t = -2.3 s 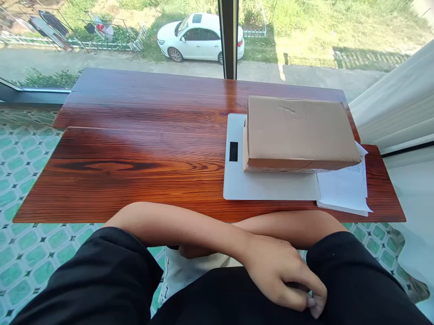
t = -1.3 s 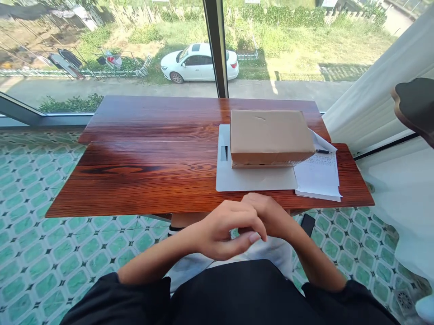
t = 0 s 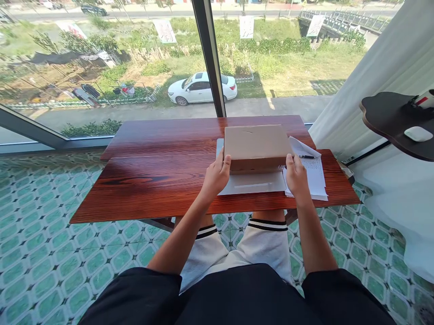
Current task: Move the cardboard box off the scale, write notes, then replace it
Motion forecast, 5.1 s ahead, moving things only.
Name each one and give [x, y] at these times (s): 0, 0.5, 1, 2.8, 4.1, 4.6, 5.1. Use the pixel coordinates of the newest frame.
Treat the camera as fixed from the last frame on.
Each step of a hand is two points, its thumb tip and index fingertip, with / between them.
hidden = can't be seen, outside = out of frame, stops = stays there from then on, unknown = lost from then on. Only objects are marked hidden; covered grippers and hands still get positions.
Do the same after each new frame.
brown cardboard box: [256, 147] [257, 147] [231, 147] [164, 168] [194, 158] stops
black pen: [308, 157] [308, 157] [308, 157] [308, 157] [308, 157] [308, 157] [299, 154]
left hand: [229, 156]/[226, 147] [227, 155]/[226, 146] [195, 158]/[198, 147] [125, 186]/[123, 175] unknown
right hand: [289, 155]/[283, 153] [292, 153]/[283, 154] [269, 154]/[262, 151] [196, 181]/[199, 166] [322, 144]/[311, 147] [320, 148]/[310, 151] [307, 158]/[308, 149]

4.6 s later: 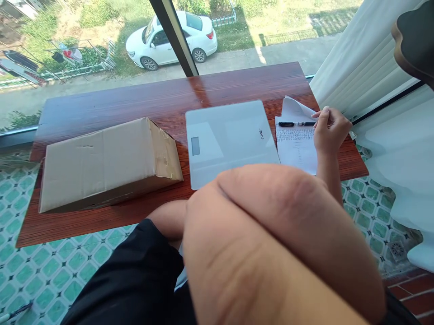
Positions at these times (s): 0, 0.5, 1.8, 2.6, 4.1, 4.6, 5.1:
black pen: [297, 124] [298, 125] [314, 136] stops
right hand: [328, 110]/[313, 117] [308, 126]/[309, 114] [296, 126]/[289, 137] [288, 131]/[294, 142] stops

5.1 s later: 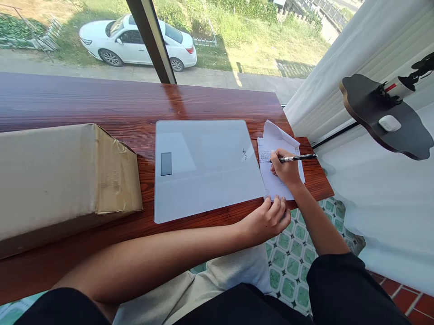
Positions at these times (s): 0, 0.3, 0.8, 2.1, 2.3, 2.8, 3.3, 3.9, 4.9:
brown cardboard box: [59, 181] [59, 181] [59, 181] [59, 181] [59, 181] [59, 181] [59, 181] [59, 181] outside
black pen: [294, 158] [294, 157] [295, 158] [272, 163] [272, 164] [272, 164] [273, 164] [273, 168] [273, 168]
left hand: [280, 221]/[288, 209] [281, 221]/[288, 209] [282, 221]/[288, 210] [277, 224]/[286, 214] [277, 231]/[286, 223] [193, 221]/[206, 215] [131, 228]/[142, 224] [102, 247]/[113, 244] unknown
right hand: [271, 151]/[276, 163] [271, 152]/[275, 164] [273, 153]/[276, 164] [278, 151]/[271, 144] [273, 153]/[270, 146] [270, 154]/[269, 149] [278, 150]/[275, 149] [266, 146]/[268, 139] [80, 198]/[117, 159]

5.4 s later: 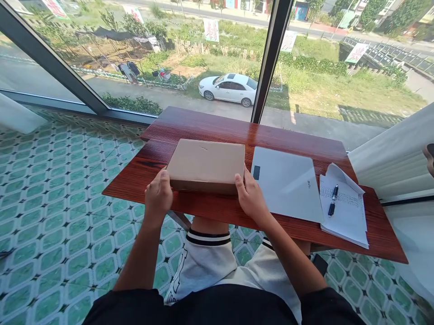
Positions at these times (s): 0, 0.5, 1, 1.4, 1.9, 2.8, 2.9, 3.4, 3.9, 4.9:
brown cardboard box: [207, 165] [206, 163] [221, 158] [239, 155] [265, 157] [301, 157] [305, 157] [311, 158] [307, 166] [303, 170]
left hand: [163, 171]/[170, 169] [160, 172]/[169, 170] [173, 166]/[182, 167] [192, 162]/[197, 173] [222, 159]/[225, 161] [261, 158]/[260, 157] [264, 158]/[262, 157] [273, 161]/[264, 152] [276, 167]/[269, 158] [274, 169]/[269, 166]
right hand: [237, 174]/[237, 162] [241, 173]/[239, 159] [258, 170]/[253, 155] [279, 169]/[272, 153] [305, 173]/[294, 157] [345, 179]/[330, 163] [348, 178]/[333, 163] [354, 174]/[340, 164] [343, 178]/[332, 171] [339, 178]/[327, 173]

